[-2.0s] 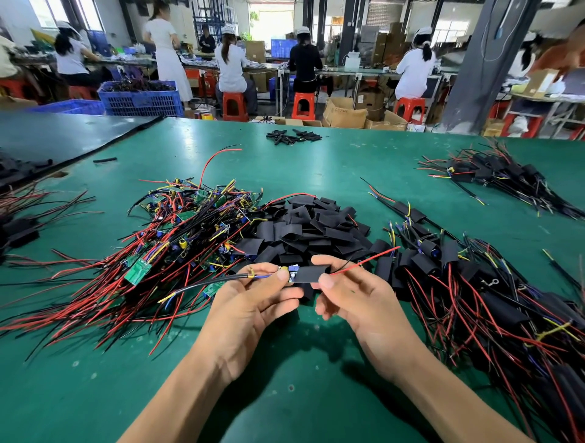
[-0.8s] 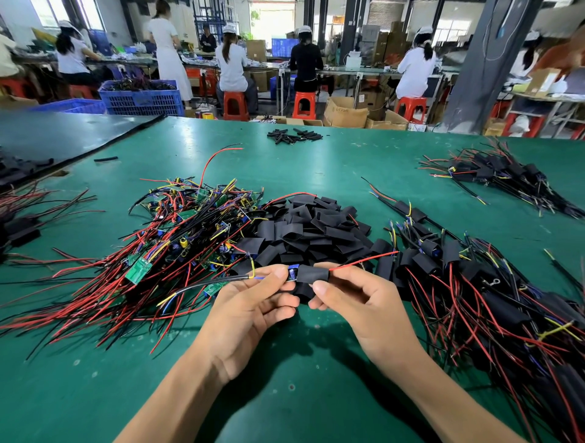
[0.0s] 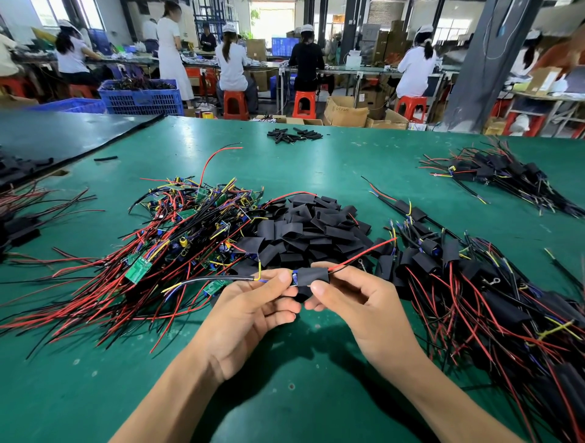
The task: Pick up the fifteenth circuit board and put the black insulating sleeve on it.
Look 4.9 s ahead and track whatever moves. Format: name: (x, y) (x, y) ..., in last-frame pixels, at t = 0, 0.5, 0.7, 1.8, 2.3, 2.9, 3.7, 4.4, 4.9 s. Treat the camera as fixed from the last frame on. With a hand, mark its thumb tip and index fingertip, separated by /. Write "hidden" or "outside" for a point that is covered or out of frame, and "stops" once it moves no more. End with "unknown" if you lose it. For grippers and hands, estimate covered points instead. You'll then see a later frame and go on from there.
black insulating sleeve: (313, 277) (311, 285) (313, 282) (311, 276) (311, 276) (312, 273) (304, 281) (305, 279) (304, 285)
left hand: (290, 278)/(297, 282) (302, 286)/(301, 295) (300, 286)/(303, 295) (291, 278)/(294, 267) (292, 277)/(293, 272) (289, 275)/(298, 265) (298, 286)/(298, 284) (294, 285)/(298, 279) (305, 299)/(298, 284)
right hand: (314, 286)/(309, 269) (315, 295)/(311, 271) (315, 290)/(311, 275) (324, 277)/(323, 258) (326, 276)/(320, 259) (326, 274)/(321, 259) (316, 283)/(307, 268) (311, 286)/(308, 262) (314, 282)/(310, 286)

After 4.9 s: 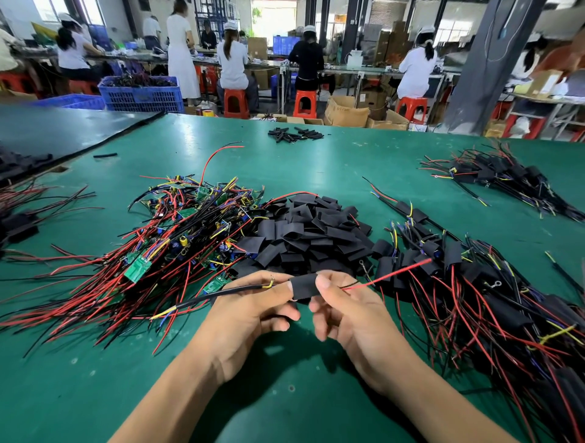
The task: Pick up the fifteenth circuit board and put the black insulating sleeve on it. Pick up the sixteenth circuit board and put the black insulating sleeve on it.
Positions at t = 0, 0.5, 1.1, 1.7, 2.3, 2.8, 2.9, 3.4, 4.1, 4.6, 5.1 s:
small circuit board with wires: (303, 287) (382, 241) hidden hidden hidden hidden hidden hidden hidden hidden hidden
black insulating sleeve: (305, 286) (384, 243) hidden hidden hidden hidden hidden hidden hidden hidden hidden
small circuit board with wires: (215, 285) (215, 285) hidden hidden (224, 277) (236, 268) (240, 261) (275, 270) (356, 245) (366, 245) (297, 291)
left hand: (306, 300)/(299, 285) (298, 289)/(304, 282) (227, 294)/(234, 270) (219, 291)/(216, 270) (232, 275)/(231, 269) (238, 265)/(237, 260) (233, 258)/(232, 254) (272, 274)/(281, 274) (274, 276)/(273, 273) (269, 276)/(271, 274) (306, 294)/(301, 278)
right hand: (315, 283)/(311, 288) (395, 242)/(364, 254) (392, 251)/(352, 267) (340, 270)/(327, 290) (342, 270)/(327, 290) (334, 274)/(321, 289) (334, 274)/(321, 289) (306, 303)/(311, 272) (386, 241)/(361, 239) (373, 250)/(359, 229) (307, 299)/(308, 287)

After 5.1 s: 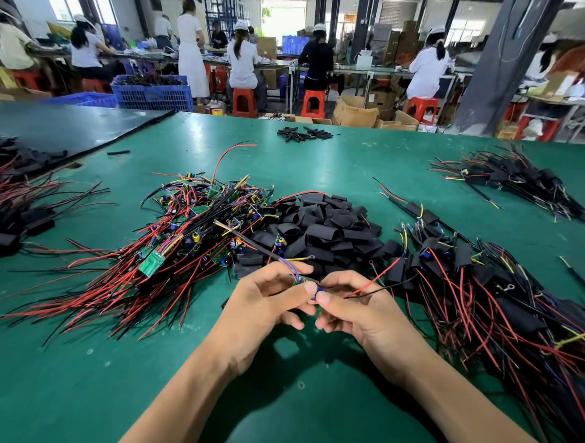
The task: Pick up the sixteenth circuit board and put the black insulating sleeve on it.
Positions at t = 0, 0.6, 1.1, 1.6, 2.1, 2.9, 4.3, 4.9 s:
small circuit board with wires: (311, 289) (258, 263) (264, 266) (264, 268) (265, 270) (257, 263) (255, 260) (252, 260)
black insulating sleeve: hidden hidden (321, 302) (365, 278) (362, 261) (350, 271) (378, 255) (371, 263)
left hand: (318, 293)/(313, 276) (261, 259)/(259, 258) (276, 270)/(268, 264) (279, 275)/(263, 261) (281, 278)/(264, 261) (275, 267)/(259, 261) (280, 269)/(271, 260) (274, 266)/(259, 258)
right hand: (318, 297)/(319, 286) (324, 306)/(322, 278) (318, 307)/(317, 293) (377, 256)/(372, 261) (367, 261)/(361, 244) (355, 280)/(357, 261) (384, 251)/(370, 268) (360, 261)/(356, 249)

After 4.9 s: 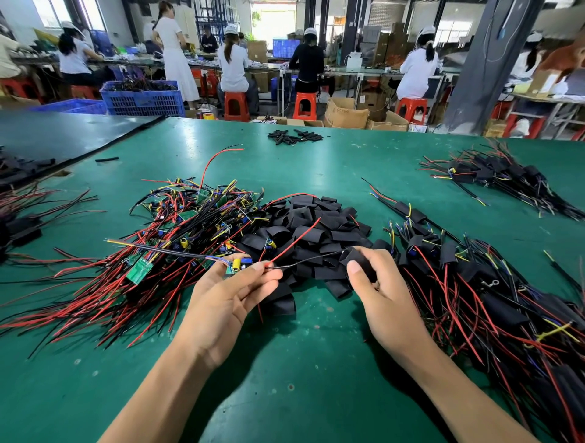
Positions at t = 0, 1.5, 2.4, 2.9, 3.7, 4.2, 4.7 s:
small circuit board with wires: (239, 264) (245, 270) (295, 280) (299, 284) (290, 274) (302, 278) (303, 280)
black insulating sleeve: (357, 263) (335, 290) (317, 301) (323, 294) (309, 275) (318, 274) (323, 276)
left hand: (262, 269)/(246, 261) (267, 280)/(261, 264) (294, 282)/(290, 280) (294, 288)/(297, 288) (288, 282)/(285, 277) (297, 286)/(298, 276) (304, 289)/(298, 283)
right hand: (347, 262)/(343, 250) (319, 302)/(316, 281) (304, 315)/(307, 286) (307, 312)/(313, 285) (323, 283)/(325, 271) (335, 262)/(321, 286) (341, 265)/(318, 263)

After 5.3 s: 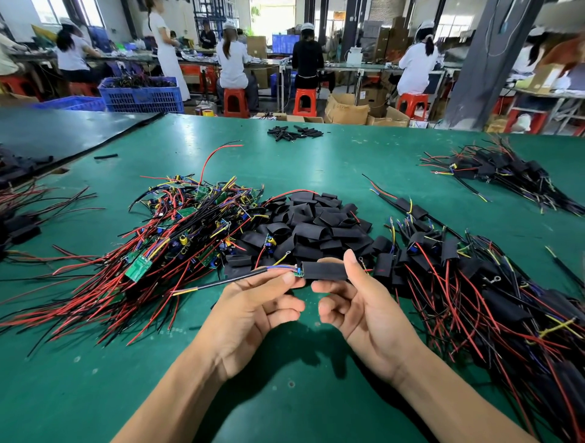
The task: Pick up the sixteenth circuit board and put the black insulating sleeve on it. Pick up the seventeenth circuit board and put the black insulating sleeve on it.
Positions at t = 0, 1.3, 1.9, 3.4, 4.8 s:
small circuit board with wires: (303, 270) (309, 283) (306, 274) (319, 269) hidden
left hand: (294, 281)/(301, 275) (302, 292)/(304, 282) (295, 280)/(307, 277) (302, 284)/(300, 272) (276, 270)/(278, 270)
right hand: (345, 258)/(314, 276) (340, 257)/(304, 270) (340, 260)/(308, 274) (334, 263)/(325, 271) (438, 240)/(406, 266)

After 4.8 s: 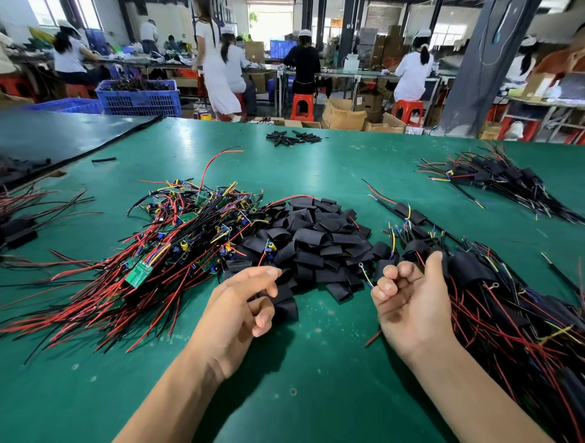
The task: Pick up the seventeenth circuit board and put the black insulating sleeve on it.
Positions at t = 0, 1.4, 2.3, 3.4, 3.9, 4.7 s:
small circuit board with wires: (270, 248) (298, 265) (277, 279) (247, 272) (247, 268) (238, 264)
left hand: (277, 277)/(279, 276) (335, 320)/(316, 333) (272, 275)/(284, 270) (235, 266)/(241, 264) (236, 260)/(242, 261) (224, 258)/(230, 256)
right hand: (437, 246)/(406, 273) (315, 288)/(304, 284) (324, 288)/(320, 294) (332, 279)/(327, 260) (356, 274)/(356, 248) (361, 260)/(359, 239)

